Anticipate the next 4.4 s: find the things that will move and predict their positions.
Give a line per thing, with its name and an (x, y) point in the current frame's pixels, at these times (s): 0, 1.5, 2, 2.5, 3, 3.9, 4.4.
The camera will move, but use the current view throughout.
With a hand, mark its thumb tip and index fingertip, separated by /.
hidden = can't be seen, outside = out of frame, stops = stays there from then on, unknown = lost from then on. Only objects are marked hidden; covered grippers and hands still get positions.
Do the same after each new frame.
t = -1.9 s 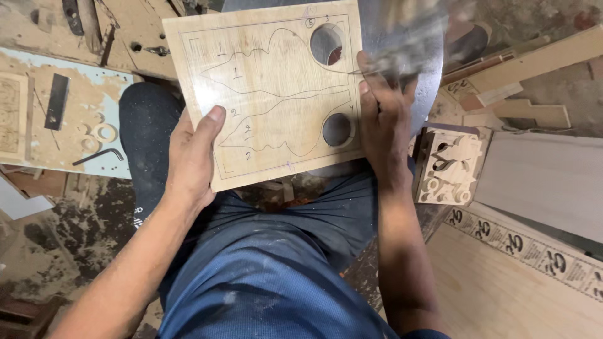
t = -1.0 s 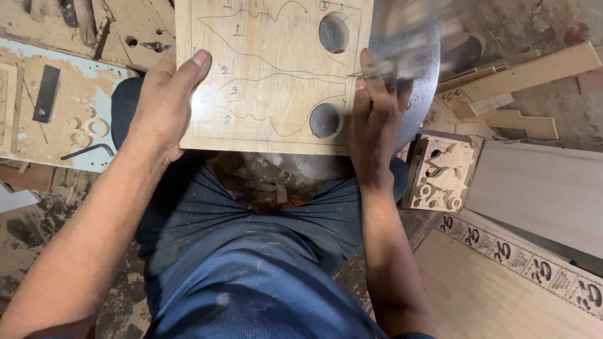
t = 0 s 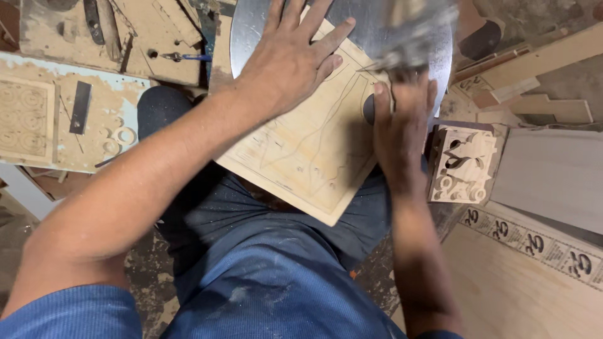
plywood board with drawn pattern and two round holes: (311, 124) (337, 123) (335, 120) (333, 122) (328, 124) (337, 120) (337, 119)
left hand: (337, 61)/(347, 21) (297, 71)/(316, 30) (296, 70)/(314, 30) (301, 70)/(315, 33) (305, 70)/(323, 37) (304, 69)/(313, 28) (300, 77)/(300, 32)
right hand: (380, 86)/(385, 80) (387, 64)/(368, 54) (387, 65)/(369, 54) (388, 59)/(371, 64) (389, 85)/(378, 75) (387, 100)/(391, 96) (389, 84)/(377, 80)

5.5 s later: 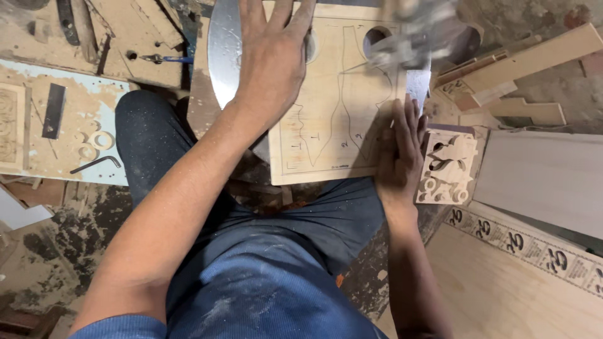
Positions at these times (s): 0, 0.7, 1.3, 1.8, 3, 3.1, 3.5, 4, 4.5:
plywood board with drawn pattern and two round holes: (337, 92) (338, 85) (338, 79) (344, 78) (341, 61) (340, 63) (339, 58) (347, 54) (350, 48)
left hand: (295, 37)/outside (306, 16)/outside (315, 7)/outside (322, 19)/outside (323, 19)/outside (322, 18)/outside (328, 13)/outside (346, 2)/outside unknown
right hand: (394, 133)/(399, 105) (388, 135)/(399, 107) (387, 132)/(398, 105) (406, 112)/(410, 85) (426, 74)/(430, 40) (424, 63)/(426, 51) (418, 76)/(416, 64) (409, 96)/(413, 80) (402, 97)/(415, 71)

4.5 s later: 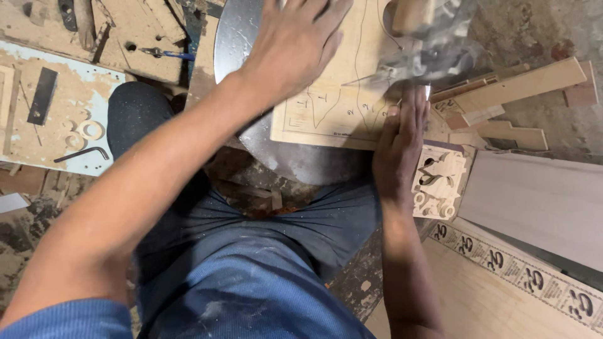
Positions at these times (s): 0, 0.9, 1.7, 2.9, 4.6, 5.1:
plywood board with drawn pattern and two round holes: (346, 56) (342, 50) (337, 45) (335, 44) (340, 40) (330, 38)
right hand: (395, 108)/(409, 83) (410, 88)/(407, 74) (418, 64)/(414, 46) (442, 46)/(433, 16) (369, 97)/(390, 83) (363, 92)/(390, 68)

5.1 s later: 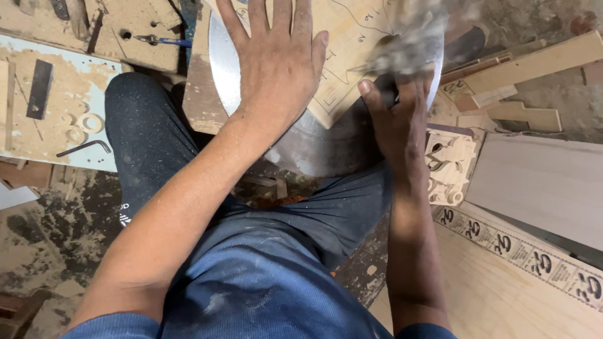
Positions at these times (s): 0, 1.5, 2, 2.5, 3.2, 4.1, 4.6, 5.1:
plywood board with drawn pattern and two round holes: (325, 26) (349, 24) (336, 29) (297, 73) (326, 113) (324, 106) stops
left hand: (321, 33)/outside (343, 12)/(319, 2) unknown
right hand: (360, 84)/(389, 57) (340, 94)/(388, 63) (344, 95)/(372, 69) (389, 86)/(385, 82) (396, 108)/(410, 82) (391, 100)/(399, 79) (399, 84)/(394, 77) (397, 83)/(395, 60)

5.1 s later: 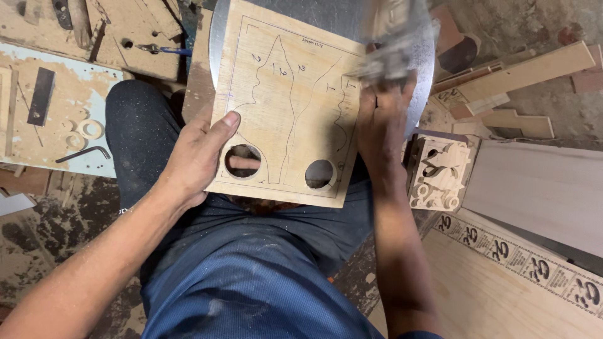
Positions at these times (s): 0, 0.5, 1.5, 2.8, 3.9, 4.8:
plywood board with drawn pattern and two round holes: (290, 106) (290, 106) (280, 72) (297, 104) (311, 125) (301, 117)
left hand: (234, 115)/(239, 92) (231, 108)/(241, 90) (239, 36)/(232, 18) (236, 108)/(242, 89) (281, 192)/(299, 196) (274, 183)/(288, 197)
right hand: (369, 85)/(367, 62) (370, 86)/(365, 67) (360, 92)/(377, 74) (376, 89)/(374, 76) (367, 69)/(385, 46) (425, 45)/(373, 30)

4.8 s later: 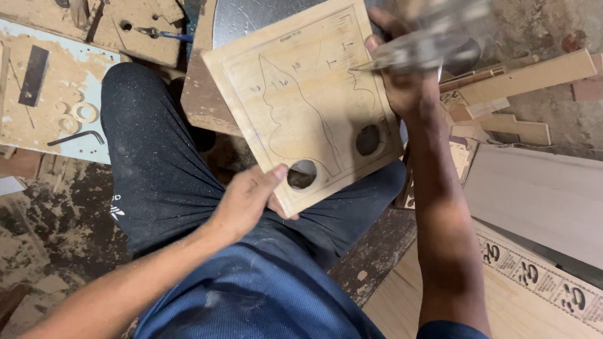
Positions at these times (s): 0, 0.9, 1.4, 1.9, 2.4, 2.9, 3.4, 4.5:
plywood board with drawn pattern and two round holes: (309, 104) (303, 74) (309, 43) (310, 50) (308, 69) (308, 84) (310, 89) (314, 112)
left hand: (280, 169)/(291, 185) (234, 70)/(224, 52) outside unknown
right hand: (435, 36)/(383, 20) (378, 76)/(389, 60) (360, 93)/(406, 61) (363, 91)/(396, 67) (373, 86)/(384, 81) (383, 76)/(382, 50) (374, 68)/(415, 31) (362, 53)/(360, 31)

